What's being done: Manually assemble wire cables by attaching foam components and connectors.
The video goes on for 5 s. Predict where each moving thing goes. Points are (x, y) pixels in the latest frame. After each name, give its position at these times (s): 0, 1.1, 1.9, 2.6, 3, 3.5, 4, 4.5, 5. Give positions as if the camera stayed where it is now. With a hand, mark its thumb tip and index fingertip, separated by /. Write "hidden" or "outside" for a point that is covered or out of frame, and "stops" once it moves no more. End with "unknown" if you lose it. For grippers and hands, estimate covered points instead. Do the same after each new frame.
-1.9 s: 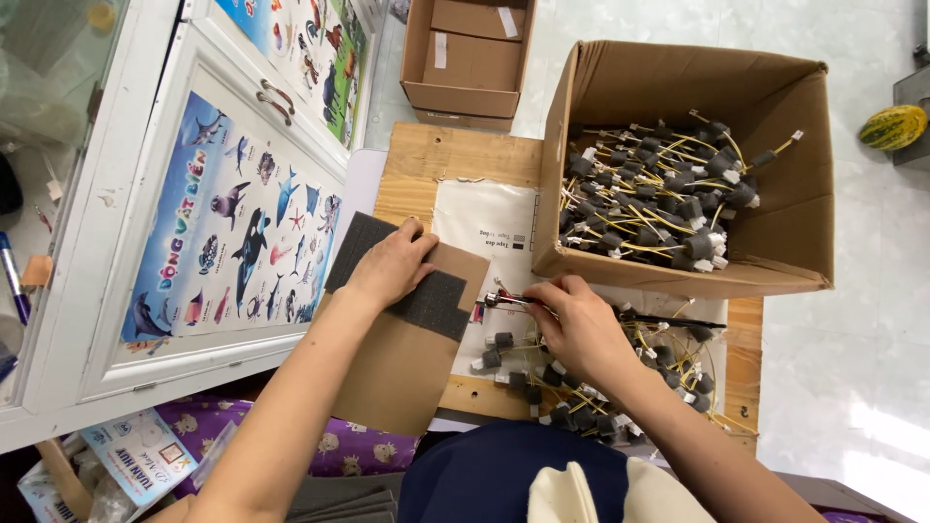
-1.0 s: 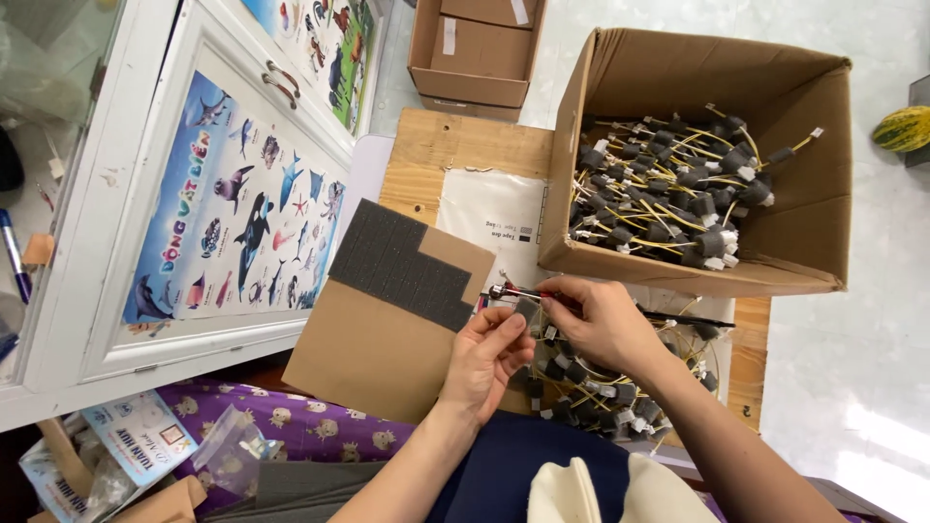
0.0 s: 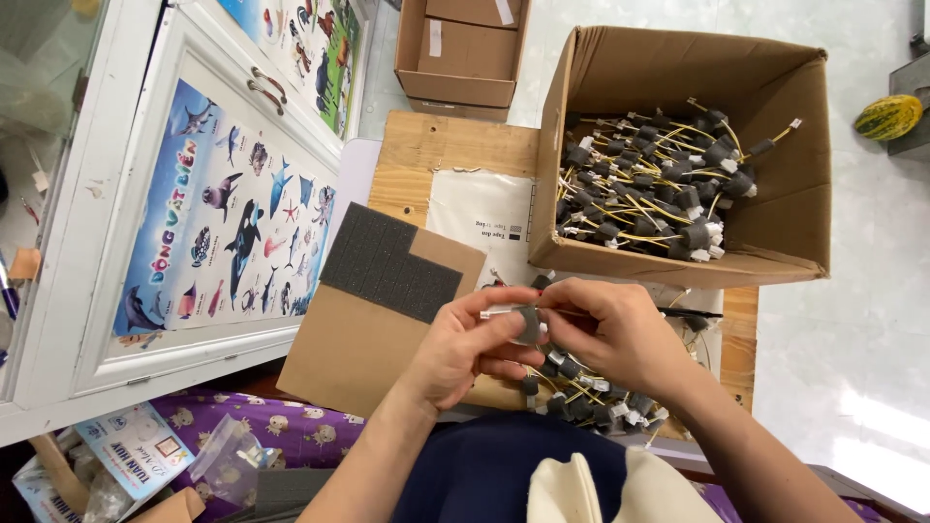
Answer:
brown backing sheet with gray foam: (382, 312) (382, 312) (382, 312) (382, 312) (397, 314) (398, 315) (402, 314) (385, 313) (385, 313)
yellow cable with white connectors: hidden (517, 371) (514, 372) (516, 296) (526, 295) (517, 298) (518, 294) stops
small gray foam piece: hidden hidden hidden (404, 238) (405, 239) (406, 239) (420, 227) (512, 318) (516, 303)
left hand: (513, 316)/(531, 296) (518, 339)/(516, 326) (481, 385)/(474, 363) (494, 328)/(495, 322) (407, 250)/(419, 216) (411, 253)/(408, 232) (423, 253)/(405, 228) (494, 323)/(495, 314) (511, 310)/(510, 304)
right hand: (547, 319)/(542, 306) (633, 239)/(624, 234) (538, 372)/(541, 381) (525, 301)/(522, 290) (549, 300)/(542, 293) (526, 306)/(521, 299) (527, 303)/(522, 294) (537, 301)/(533, 285) (538, 301)/(534, 285)

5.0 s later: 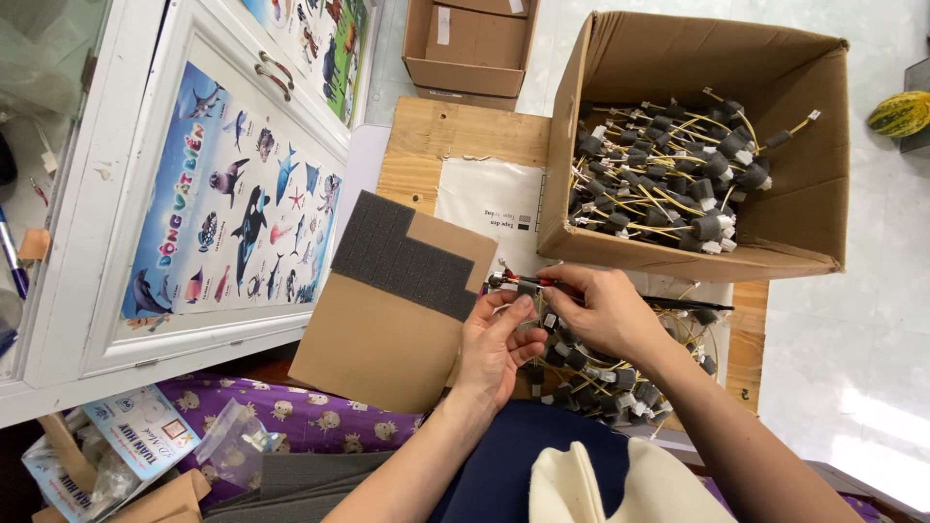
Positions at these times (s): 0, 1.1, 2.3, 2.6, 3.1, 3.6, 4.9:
yellow cable with white connectors: (535, 285) (552, 309) hidden hidden hidden hidden hidden
yellow cable with white connectors: hidden hidden hidden (535, 336) (573, 290) (518, 284) (536, 285)
left hand: (521, 302)/(519, 296) (453, 259)/(548, 305) (520, 336)/(519, 321) (526, 343)/(525, 352) (530, 333)/(531, 352) (409, 232)/(413, 218) (518, 305)/(517, 302)
right hand: (548, 293)/(544, 277) (568, 339)/(559, 313) (661, 210)/(670, 181) (563, 344)/(553, 373) (572, 306)/(555, 295) (533, 296)/(518, 275) (549, 291)/(547, 279)

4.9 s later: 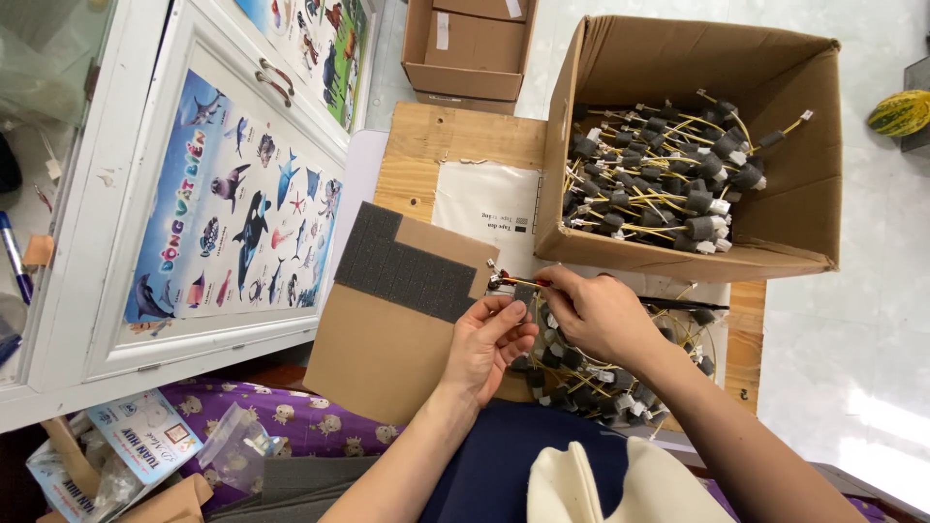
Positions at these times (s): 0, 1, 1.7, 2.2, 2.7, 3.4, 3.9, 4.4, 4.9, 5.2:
yellow cable with white connectors: (532, 286) (542, 303) (545, 308) (555, 314) hidden hidden hidden hidden hidden hidden
yellow cable with white connectors: hidden hidden hidden hidden (556, 315) (553, 298) (525, 294) (525, 283) (530, 284) (533, 283)
left hand: (514, 306)/(513, 304) (535, 312)/(546, 282) (536, 343)/(529, 258) (548, 329)/(542, 267) (558, 308)/(548, 296) (531, 290)/(528, 299) (501, 272)/(507, 283) (477, 259)/(474, 272) (394, 245)/(394, 222) (399, 244)/(379, 217)
right hand: (545, 292)/(543, 280) (555, 310)/(557, 298) (559, 310)/(558, 318) (567, 321)/(566, 336) (630, 227)/(634, 193) (568, 325)/(550, 287) (532, 294)/(523, 279) (531, 288)/(529, 277) (535, 290)/(536, 279) (543, 291)/(538, 279)

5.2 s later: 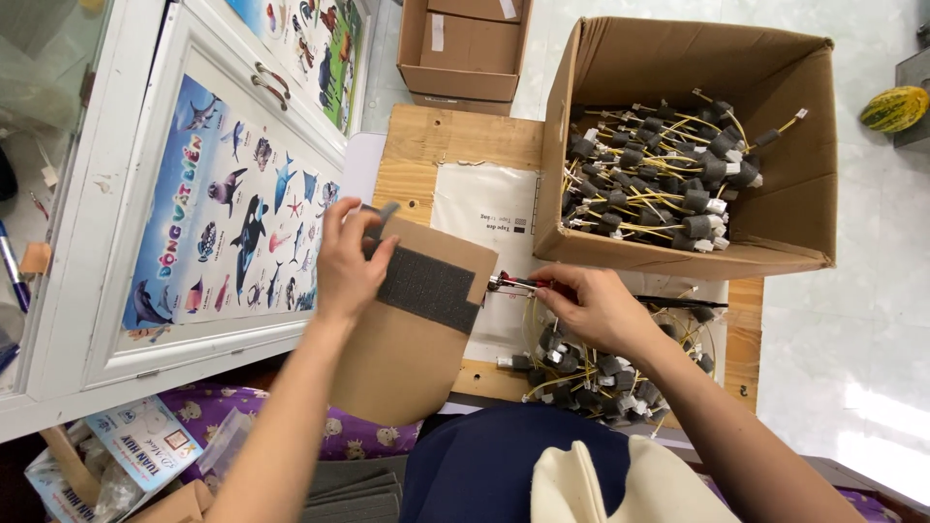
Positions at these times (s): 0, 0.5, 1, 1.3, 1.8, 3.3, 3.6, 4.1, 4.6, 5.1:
yellow cable with white connectors: (530, 286) (528, 285) (528, 289) (536, 291) (538, 307) hidden hidden hidden hidden hidden
yellow cable with white connectors: hidden hidden hidden hidden hidden (566, 322) (550, 307) (538, 304) (517, 286) (524, 286)
small gray foam piece: (385, 214) (513, 299) (524, 301) (523, 296) (526, 308) hidden hidden hidden hidden hidden
left hand: (396, 249)/(375, 223) (506, 309)/(505, 303) (515, 296)/(511, 297) (501, 294)/(517, 317) (531, 317)/(539, 273) (560, 356)/(548, 338) (558, 340)/(554, 327) (573, 361)/(557, 352) (471, 301)/(472, 293) (371, 241)/(380, 212)
right hand: (540, 294)/(535, 282) (541, 293)/(535, 279) (540, 295)/(533, 279) (539, 292)/(541, 278) (556, 315)/(554, 305) (571, 311)/(577, 298) (570, 306)/(569, 267) (545, 315)/(541, 307) (533, 293)/(527, 280) (539, 308)/(531, 251)

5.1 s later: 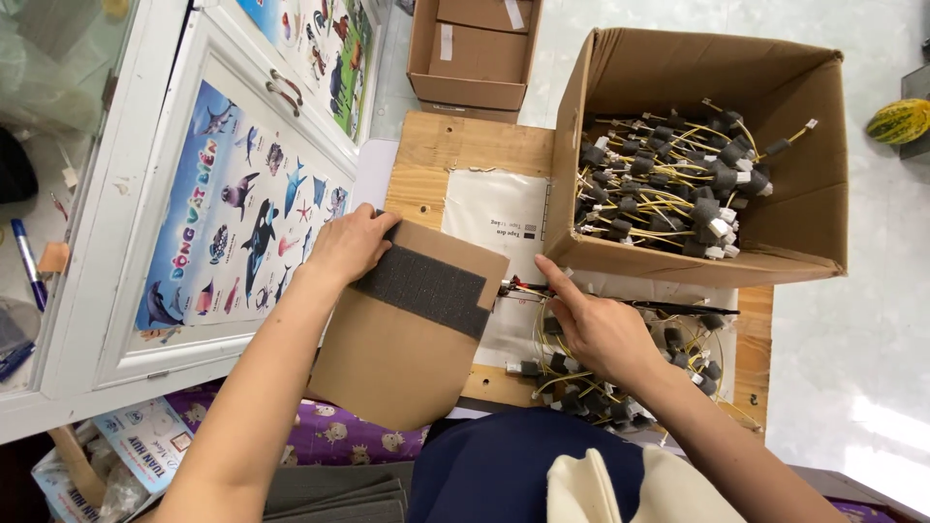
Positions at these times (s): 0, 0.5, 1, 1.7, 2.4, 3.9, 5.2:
yellow cable with white connectors: (538, 289) (537, 288) (543, 288) (543, 289) (542, 292) (557, 314) hidden
small gray foam piece: (389, 228) (388, 229) (433, 259) (515, 314) (537, 304) hidden hidden
left hand: (384, 244)/(394, 215) (386, 246)/(395, 220) (384, 244)/(370, 213) (495, 325)/(495, 303) (527, 293)/(527, 295) (553, 322)/(549, 272) (582, 333)/(576, 327)
right hand: (553, 311)/(545, 254) (569, 306)/(538, 278) (553, 300)/(544, 279) (554, 295)/(549, 283) (556, 302)/(549, 281) (572, 316)/(577, 324) (627, 279)/(590, 270)

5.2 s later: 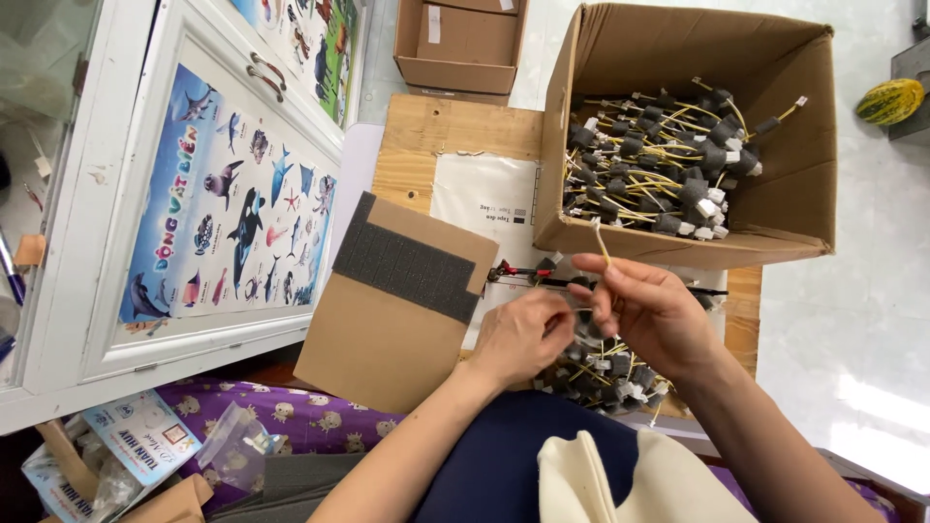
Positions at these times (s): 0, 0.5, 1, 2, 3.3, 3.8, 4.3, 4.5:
yellow cable with white connectors: (607, 269) (594, 286) (578, 292) (571, 313) (555, 280) (520, 275) stops
left hand: (572, 323)/(566, 316) (557, 312)/(547, 321) (538, 304)/(529, 307) (562, 297)/(553, 300) (551, 312)/(553, 293) (386, 231)/(388, 213) (359, 230)/(373, 195) (362, 229)/(363, 200)
right hand: (617, 268)/(580, 259) (591, 276)/(566, 268) (619, 290)/(592, 271) (585, 323)/(587, 323) (559, 287)/(553, 273) (530, 286)/(525, 272) stops

